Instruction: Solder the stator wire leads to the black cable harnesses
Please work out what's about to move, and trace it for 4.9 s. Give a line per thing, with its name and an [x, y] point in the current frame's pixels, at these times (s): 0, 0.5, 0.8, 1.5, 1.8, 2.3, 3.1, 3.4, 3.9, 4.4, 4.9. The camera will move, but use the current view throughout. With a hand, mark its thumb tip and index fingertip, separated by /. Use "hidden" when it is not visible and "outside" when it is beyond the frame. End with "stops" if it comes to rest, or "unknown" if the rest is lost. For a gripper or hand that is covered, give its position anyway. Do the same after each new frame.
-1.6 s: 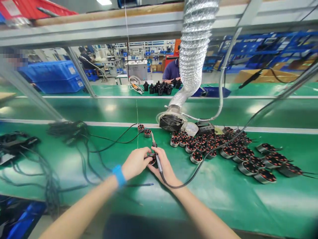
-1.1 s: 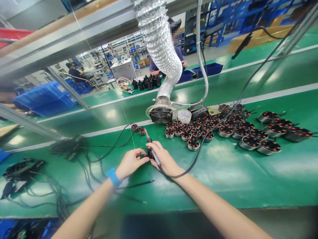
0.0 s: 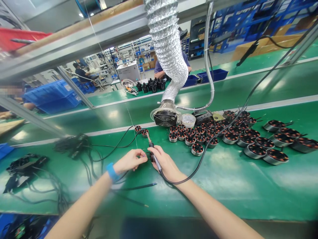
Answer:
soldering iron: [155, 156] [158, 154] [158, 154] [159, 153] [159, 153] [159, 154] [161, 152] [161, 153] [158, 153] [160, 152] [162, 150]
copper-wound motor stator: [153, 157] [155, 156] [155, 156] [155, 155] [155, 155] [155, 155] [158, 154] [157, 153] [153, 154] [152, 156] [145, 132]
black cable harness: [122, 178] [126, 172] [126, 172] [124, 173] [123, 174] [122, 175] [124, 173] [124, 171] [125, 169] [127, 159] [129, 152]
left hand: [150, 157]/[147, 159] [150, 155]/[146, 156] [150, 152]/[149, 158] [151, 154]/[147, 158] [150, 155]/[147, 156] [143, 145]/[141, 148] [152, 149]/[150, 152] [151, 151]/[149, 153] [152, 152]/[149, 154] [154, 150]/[153, 154] [148, 133]/[145, 138]
right hand: [157, 162]/[147, 150] [157, 161]/[150, 147] [157, 161]/[151, 147] [156, 161]/[151, 148] [156, 161]/[151, 147] [155, 160]/[151, 147] [155, 158]/[153, 145] [153, 157]/[153, 145] [150, 156]/[150, 146] [151, 155]/[153, 145] [158, 151]/[156, 142]

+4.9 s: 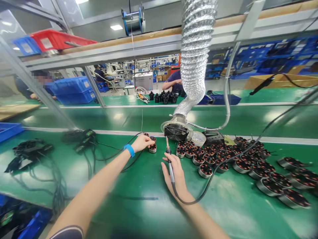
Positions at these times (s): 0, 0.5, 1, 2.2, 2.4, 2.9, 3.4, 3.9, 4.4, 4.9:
soldering iron: [170, 164] [173, 160] [173, 162] [171, 172] [178, 167] [171, 161] [172, 162] stops
black cable harness: [135, 158] [131, 165] [125, 159] stops
thin solder wire: [142, 116] [132, 118] [102, 125] [135, 126] [129, 125] [140, 125] [144, 123] [152, 121] stops
left hand: [156, 143]/[152, 147] [128, 170]/[123, 171] [110, 159]/[108, 161] [145, 169]/[142, 178] [152, 200]/[149, 194] [164, 158]/[159, 167] [164, 168]/[159, 172] [167, 152]/[163, 157] [167, 161]/[165, 163] [168, 161]/[168, 164]
right hand: [165, 164]/[165, 154] [177, 162]/[168, 151] [176, 163]/[167, 152] [167, 172]/[162, 160] [172, 170]/[171, 157] [162, 166]/[168, 150] [162, 168]/[168, 152] [162, 169]/[168, 153] [162, 168]/[169, 153] [161, 167]/[169, 152]

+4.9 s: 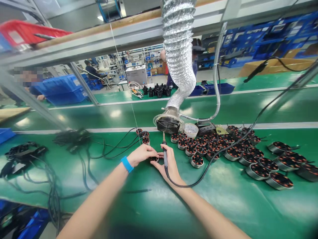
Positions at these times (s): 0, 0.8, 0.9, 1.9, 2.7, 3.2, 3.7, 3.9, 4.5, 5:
soldering iron: [165, 155] [162, 156] [163, 156] [159, 150] [157, 153] [156, 155] [157, 156] [156, 158] [175, 158] [174, 158]
copper-wound motor stator: [155, 159] [153, 157] [154, 158] [151, 157] [147, 157] [150, 157] stops
black cable harness: [94, 181] [100, 186] [98, 179] [109, 168] [106, 167] [108, 168] [104, 166] [105, 168] [107, 169] [108, 170]
thin solder wire: [135, 118] [99, 123] [97, 123] [111, 116] [110, 116] [117, 115] [121, 113] [120, 116] [125, 118] [126, 120]
left hand: [159, 154]/[159, 157] [130, 196]/[129, 195] [133, 177]/[134, 176] [147, 153]/[149, 152] [145, 152]/[147, 149] [145, 157]/[145, 158] [146, 158]/[146, 162] [145, 156]/[143, 160] [145, 158]/[146, 160] [147, 158]/[147, 160]
right hand: [152, 160]/[161, 145] [150, 159]/[158, 145] [150, 159]/[157, 145] [147, 152]/[154, 141] unknown

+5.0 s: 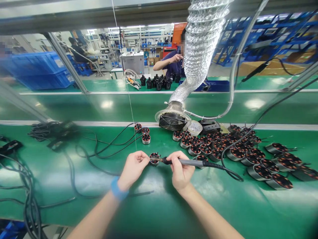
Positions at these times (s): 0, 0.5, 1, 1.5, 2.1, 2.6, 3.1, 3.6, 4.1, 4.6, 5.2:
soldering iron: [185, 162] [187, 160] [165, 152] [157, 156] [157, 158] [161, 158] [157, 155] [163, 158] [161, 157] [184, 167] [180, 167]
copper-wound motor stator: [155, 159] [155, 159] [155, 159] [150, 158] [148, 160] [148, 159] stops
left hand: [150, 159]/[150, 162] [151, 159]/[150, 161] [150, 158]/[150, 161] [150, 155]/[149, 158] [148, 156]/[148, 158] [149, 155]/[145, 158] stops
right hand: [173, 155]/[167, 161] [179, 152]/[172, 158] [159, 162]/[157, 142] [148, 162]/[150, 146] [153, 156]/[147, 147] [155, 159]/[152, 147] [148, 162]/[150, 147] [157, 156]/[156, 147] [154, 156]/[153, 148] [173, 159]/[167, 162] [167, 159]/[162, 163]

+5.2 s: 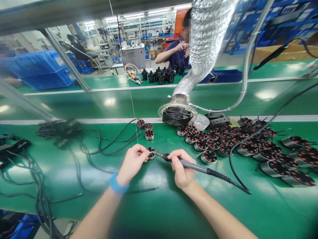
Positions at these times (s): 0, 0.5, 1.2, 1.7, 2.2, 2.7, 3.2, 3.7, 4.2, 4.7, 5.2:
soldering iron: [187, 164] [190, 161] [190, 163] [162, 156] [161, 154] [169, 154] [177, 153] [186, 158] [188, 158] [165, 155] [162, 150]
thin solder wire: [135, 116] [135, 117] [135, 116] [132, 104] [134, 104] [142, 101] [140, 113] stops
right hand: [173, 156]/[167, 159] [179, 153]/[172, 156] [178, 154]/[172, 156] [156, 152]/[150, 143] [153, 152]/[149, 143] unknown

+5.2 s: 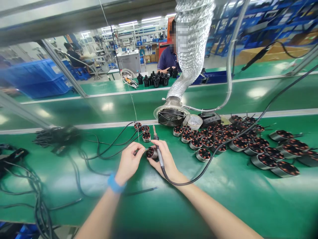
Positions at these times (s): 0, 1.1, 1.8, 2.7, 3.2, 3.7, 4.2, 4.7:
black cable harness: [102, 174] [97, 182] [102, 183] [108, 181] [113, 180] [112, 177] [110, 174] [106, 178]
thin solder wire: [136, 116] [130, 107] stops
left hand: [145, 149]/[146, 153] [143, 154]/[143, 158] [151, 153]/[148, 155] [150, 158]/[145, 153] [149, 154]/[147, 154] [148, 153]/[145, 156] [152, 149]/[150, 149] [151, 148]/[149, 153]

